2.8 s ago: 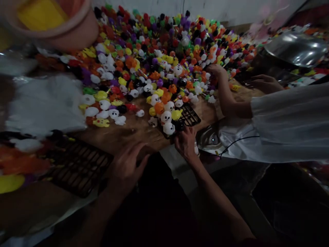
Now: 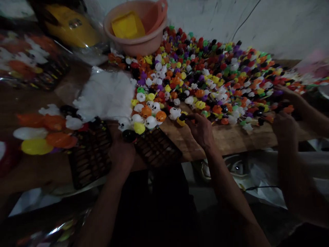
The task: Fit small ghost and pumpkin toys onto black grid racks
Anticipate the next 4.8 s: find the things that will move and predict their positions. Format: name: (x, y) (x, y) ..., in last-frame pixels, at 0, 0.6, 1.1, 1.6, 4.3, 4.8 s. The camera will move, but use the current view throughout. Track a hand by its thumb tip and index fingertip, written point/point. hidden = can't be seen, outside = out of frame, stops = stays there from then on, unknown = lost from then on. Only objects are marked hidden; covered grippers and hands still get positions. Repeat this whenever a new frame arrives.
black grid rack with skull toys: (153, 143) (165, 142) stops
white ghost toy stick with black collar: (178, 115) (164, 146) (102, 162) (80, 126) hidden hidden
left hand: (128, 140)/(127, 135) (130, 150)/(133, 142) (58, 165)/(62, 159) (51, 174)/(54, 168) unknown
right hand: (188, 120)/(185, 118) (171, 148)/(170, 145) (116, 163)/(113, 159) (87, 136)/(87, 137) (192, 119)/(191, 116) (212, 113)/(207, 114)

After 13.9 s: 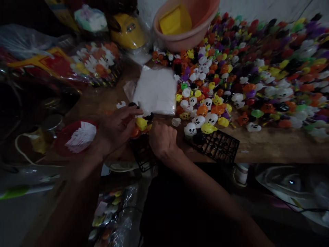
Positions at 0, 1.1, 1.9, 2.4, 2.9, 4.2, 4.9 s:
black grid rack with ghost and pumpkin toys: (144, 148) (144, 148) (144, 148) (144, 148) (144, 148) (136, 143) (140, 146)
orange pumpkin toy stick with yellow collar: (148, 126) (150, 122) (149, 126) (150, 127) (147, 127) (146, 129) (153, 140)
left hand: (136, 120)/(143, 114) (138, 111)/(143, 103) (149, 126)/(148, 120) (148, 126)/(148, 119) (148, 133)/(152, 123) (153, 153)/(156, 143) (148, 155)/(148, 152)
right hand: (156, 132)/(154, 132) (151, 129)/(150, 122) (152, 122)/(148, 119) (151, 123)/(147, 123) (149, 125)/(145, 121) (158, 115)/(162, 121) (163, 140)/(163, 139)

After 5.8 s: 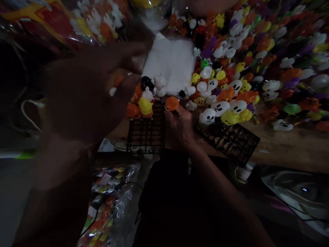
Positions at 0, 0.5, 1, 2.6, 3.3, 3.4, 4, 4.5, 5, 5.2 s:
orange pumpkin toy stick with yellow collar: (172, 104) (172, 97) (157, 97) (160, 95) stops
white ghost toy stick: hidden hidden hidden hidden (144, 133) (145, 133) (164, 107) (158, 109) (160, 112) (158, 112)
yellow ghost toy stick with orange collar: hidden hidden hidden hidden (176, 132) (177, 131) (177, 123) (177, 120) (173, 102) (171, 107)
right hand: (166, 110)/(164, 110) (164, 105)/(162, 106) (159, 109)/(158, 110) (249, 99)/(250, 102) (173, 152)/(173, 152) (174, 149)/(174, 148) (176, 144)/(173, 141) (178, 142)/(174, 140) (164, 118)/(161, 117) (163, 117)/(159, 114)

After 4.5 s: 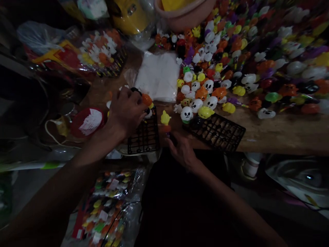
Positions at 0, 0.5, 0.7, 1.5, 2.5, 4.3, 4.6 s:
yellow ghost toy stick with orange collar: (165, 120) (159, 105) (159, 109) (155, 109) (151, 109) hidden hidden
left hand: (145, 112)/(145, 111) (148, 110)/(144, 111) (146, 110)/(142, 111) (143, 104)/(144, 97) (108, 97)/(105, 80) unknown
right hand: (167, 139)/(165, 138) (153, 119)/(151, 119) (153, 119)/(151, 117) (150, 119)/(152, 121) (154, 120)/(153, 120) (243, 110)/(238, 105) (295, 86)/(283, 84)

